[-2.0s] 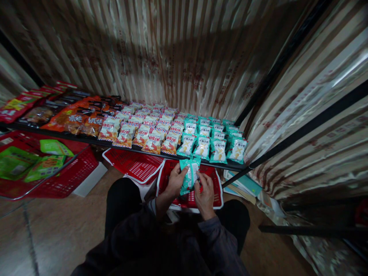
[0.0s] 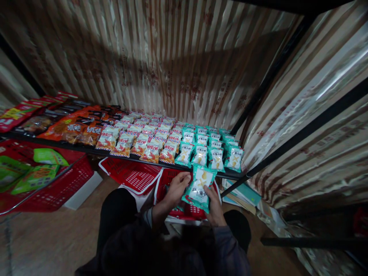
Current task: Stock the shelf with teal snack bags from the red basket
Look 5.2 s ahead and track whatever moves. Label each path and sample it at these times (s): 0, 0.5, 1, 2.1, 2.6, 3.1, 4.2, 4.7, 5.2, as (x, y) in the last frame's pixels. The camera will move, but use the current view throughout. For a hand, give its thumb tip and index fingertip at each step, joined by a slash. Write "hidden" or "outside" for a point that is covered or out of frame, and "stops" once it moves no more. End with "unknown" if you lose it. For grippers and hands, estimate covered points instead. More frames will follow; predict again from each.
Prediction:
teal snack bag: (200, 188) (196, 191) (193, 193) (191, 193) (190, 195) (192, 188) (190, 188) (192, 186) (194, 182)
left hand: (193, 176)/(190, 175) (194, 171)/(190, 176) (196, 175)/(192, 178) (196, 183)/(197, 184) (194, 185)/(195, 183) (179, 175)/(179, 173) (181, 169)/(181, 172) stops
right hand: (203, 186)/(202, 180) (200, 188)/(196, 181) (204, 183)/(200, 181) (201, 187)/(200, 182) (198, 187)/(197, 186) (207, 185)/(207, 186) (203, 191)/(203, 192) (206, 190)/(206, 190) (208, 188)/(208, 188)

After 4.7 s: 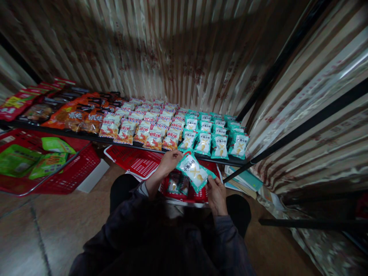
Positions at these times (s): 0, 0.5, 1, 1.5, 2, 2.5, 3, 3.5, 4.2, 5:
teal snack bag: (195, 172) (197, 168) (196, 164) (197, 164) (200, 163) (195, 162) (200, 173) (198, 175) (196, 175) (202, 178)
left hand: (183, 156)/(183, 158) (183, 155)/(181, 158) (183, 151)/(180, 154) (185, 149)/(182, 153) (197, 162)/(191, 159) (193, 162)/(188, 155) (199, 172)/(195, 162) (196, 172)/(193, 169) (194, 170)/(192, 169) (200, 172)/(197, 172)
right hand: (208, 175)/(209, 175) (210, 174)/(210, 174) (200, 178)/(202, 175) (197, 180)/(200, 177) (196, 176)/(198, 174) (195, 182)/(196, 178) (215, 163)/(210, 160) (209, 163)/(207, 161) (207, 161)/(203, 161) (212, 163)/(209, 164)

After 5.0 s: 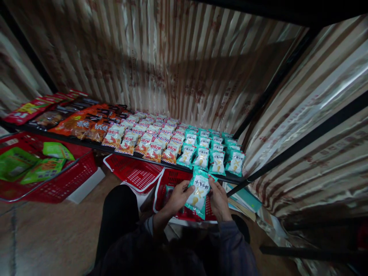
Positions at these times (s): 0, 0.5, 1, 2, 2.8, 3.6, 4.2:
teal snack bag: (199, 192) (191, 189) (197, 188) (194, 194) (192, 185) (193, 183) (195, 182)
left hand: (197, 186)/(195, 187) (190, 184)/(187, 184) (195, 184)/(192, 183) (197, 183)/(194, 181) (190, 172)/(189, 172) (191, 176)/(190, 176) (194, 176)/(192, 175)
right hand: (209, 178)/(207, 179) (203, 177)/(200, 177) (208, 175)/(206, 175) (206, 178)/(206, 178) (200, 182)/(198, 178) stops

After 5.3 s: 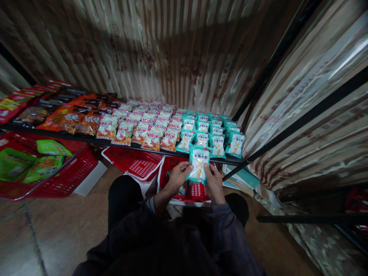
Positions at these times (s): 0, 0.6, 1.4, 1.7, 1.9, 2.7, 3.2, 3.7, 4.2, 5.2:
teal snack bag: (199, 163) (199, 163) (199, 160) (195, 157) (198, 157) (196, 158) (198, 157) (197, 157) (190, 159) (186, 165)
left hand: (196, 166)/(191, 165) (195, 166)/(191, 165) (197, 173)/(193, 171) (196, 170)/(192, 167) (198, 171)/(194, 169) (190, 173)/(190, 167) (191, 172)/(188, 166) (187, 172)/(185, 157) (193, 165)/(193, 159) unknown
right hand: (204, 165)/(202, 163) (204, 165)/(202, 163) (204, 163)/(202, 159) (200, 173)/(201, 166) (201, 173)/(202, 169) (199, 174)/(202, 174) (201, 174)/(204, 172) (202, 174)/(202, 171) (199, 181)/(196, 169) (194, 190)/(190, 177)

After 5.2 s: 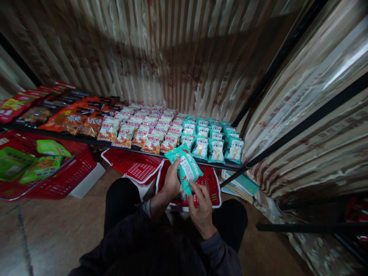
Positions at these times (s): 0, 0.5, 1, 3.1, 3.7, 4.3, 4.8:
teal snack bag: (186, 169) (186, 173) (184, 173) (218, 151) stops
right hand: (193, 194)/(189, 181) (202, 182)/(202, 179) (199, 184)/(200, 178) (220, 154)/(220, 151) (219, 157)/(220, 155) (219, 156)/(221, 155) (219, 155)/(225, 152)

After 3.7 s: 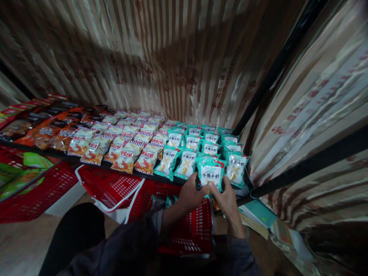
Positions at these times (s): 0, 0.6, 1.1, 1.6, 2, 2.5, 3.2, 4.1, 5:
teal snack bag: (210, 176) (212, 173) (212, 172) (212, 171) (212, 170) (212, 172) (213, 174) (209, 175) (198, 172)
left hand: (207, 185)/(202, 174) (208, 181)/(201, 168) (207, 180)/(203, 170) (207, 182)/(204, 170) (207, 183)/(202, 167) (203, 194)/(204, 174) (203, 197)/(207, 179) (200, 197)/(203, 180) (179, 187)/(184, 174)
right hand: (209, 181)/(214, 175) (210, 178)/(216, 176) (211, 177)/(221, 171) (211, 176)/(220, 170) (211, 175)/(220, 169) (210, 177)/(222, 169) (212, 179)/(221, 174) (212, 179)/(217, 175) (199, 181)/(207, 172)

